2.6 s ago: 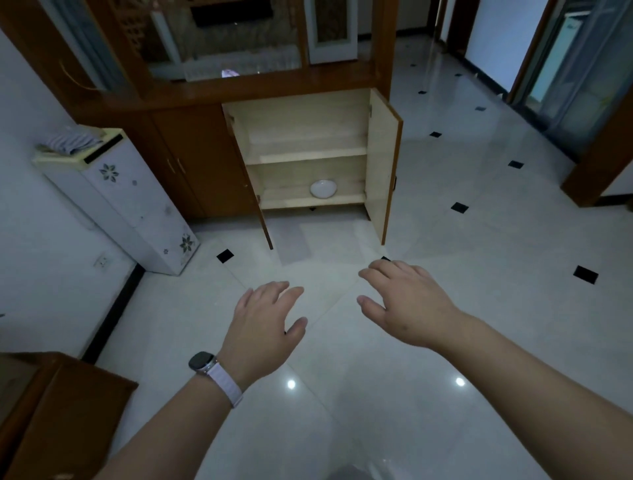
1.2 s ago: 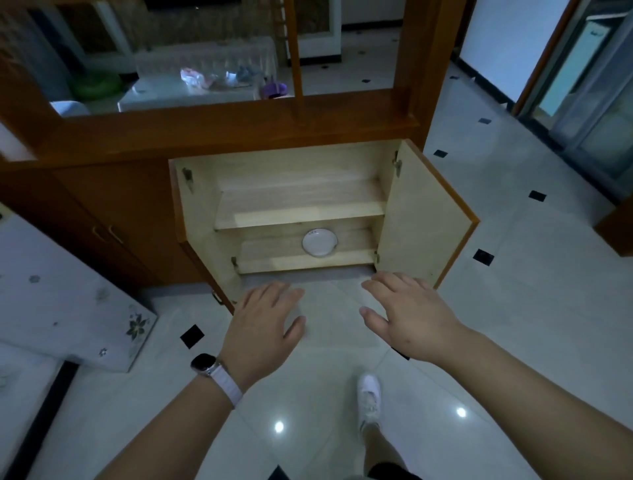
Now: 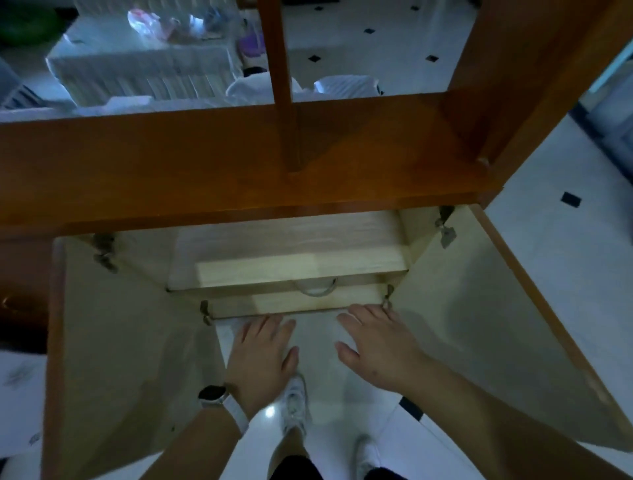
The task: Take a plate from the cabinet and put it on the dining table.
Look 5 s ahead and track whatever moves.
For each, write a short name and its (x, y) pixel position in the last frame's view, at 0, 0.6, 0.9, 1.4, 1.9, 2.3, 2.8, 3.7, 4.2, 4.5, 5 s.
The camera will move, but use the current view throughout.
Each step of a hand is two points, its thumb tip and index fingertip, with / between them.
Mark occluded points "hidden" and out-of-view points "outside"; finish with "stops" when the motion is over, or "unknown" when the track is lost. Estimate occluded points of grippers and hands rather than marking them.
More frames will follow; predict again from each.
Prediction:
white plate with "Life" lettering and cartoon cats: (315, 285) (315, 285) (315, 285) (315, 280) (315, 277) (317, 288) (329, 308) (383, 333) (501, 358) outside outside
left hand: (293, 350)/(288, 327) (295, 322)/(292, 313) (299, 308)/(297, 302) (304, 288)/(301, 282) (301, 285)/(299, 281) (305, 298)/(301, 287) (316, 316)/(312, 307) (351, 338)/(352, 318) (447, 348)/(456, 318) (546, 374)/(566, 350) outside
right hand: (338, 342)/(340, 317) (320, 317)/(325, 312) (325, 311)/(331, 307) (327, 286)/(336, 276) (329, 283)/(333, 279) (334, 291)/(336, 282) (348, 312)/(350, 297) (418, 352)/(419, 325) (554, 419)/(563, 368) outside outside

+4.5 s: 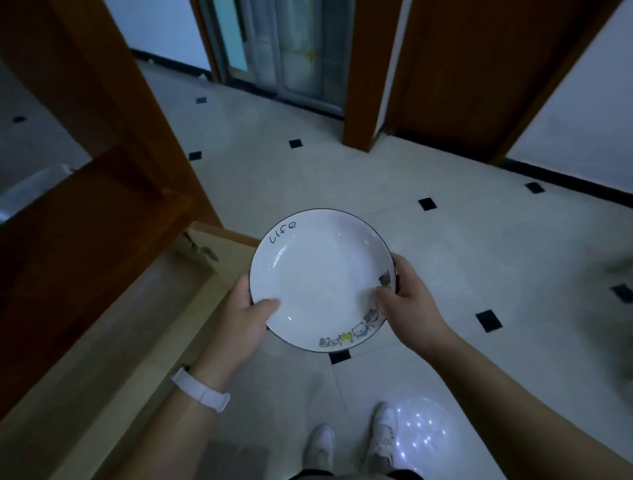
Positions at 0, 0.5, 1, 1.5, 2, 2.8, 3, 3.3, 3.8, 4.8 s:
white plate with "Life" lettering and cartoon cats: (323, 280) (558, 294) outside outside outside outside outside outside outside outside
left hand: (278, 304)/(280, 277) (450, 283)/(459, 263) outside outside outside outside outside outside outside outside
right hand: (381, 293)/(370, 257) (576, 340)/(590, 301) outside outside outside outside outside outside outside outside

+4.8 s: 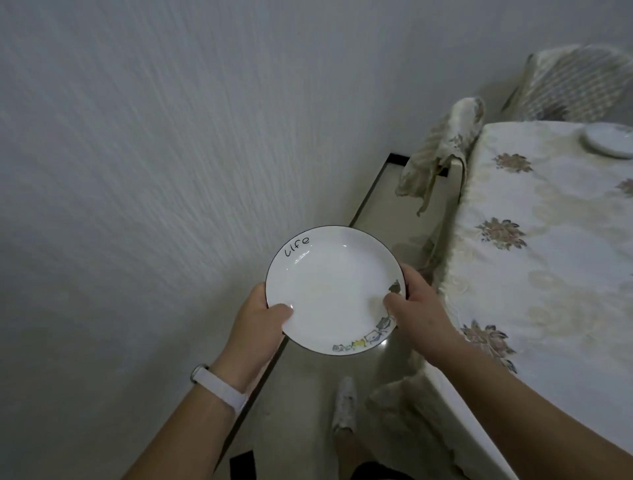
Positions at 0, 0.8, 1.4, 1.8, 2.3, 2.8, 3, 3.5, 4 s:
white plate with "Life" lettering and cartoon cats: (335, 290) (405, 149) (436, 100) (467, 90) (506, 88) (541, 107) (544, 125) (524, 157) (525, 154)
left hand: (289, 310)/(293, 289) (370, 155)/(373, 146) (410, 99)/(417, 91) (441, 87)/(451, 81) (481, 85)/(495, 78) (517, 102)/(532, 97) (526, 116)/(540, 114) (514, 144)/(525, 147) (523, 136)/(533, 137)
right hand: (390, 299)/(376, 270) (439, 164)/(439, 141) (459, 117)/(468, 102) (483, 109)/(498, 95) (516, 108)/(531, 92) (546, 125)/(567, 119) (543, 143)/(565, 142) (517, 171)/(534, 178) (525, 168)/(540, 181)

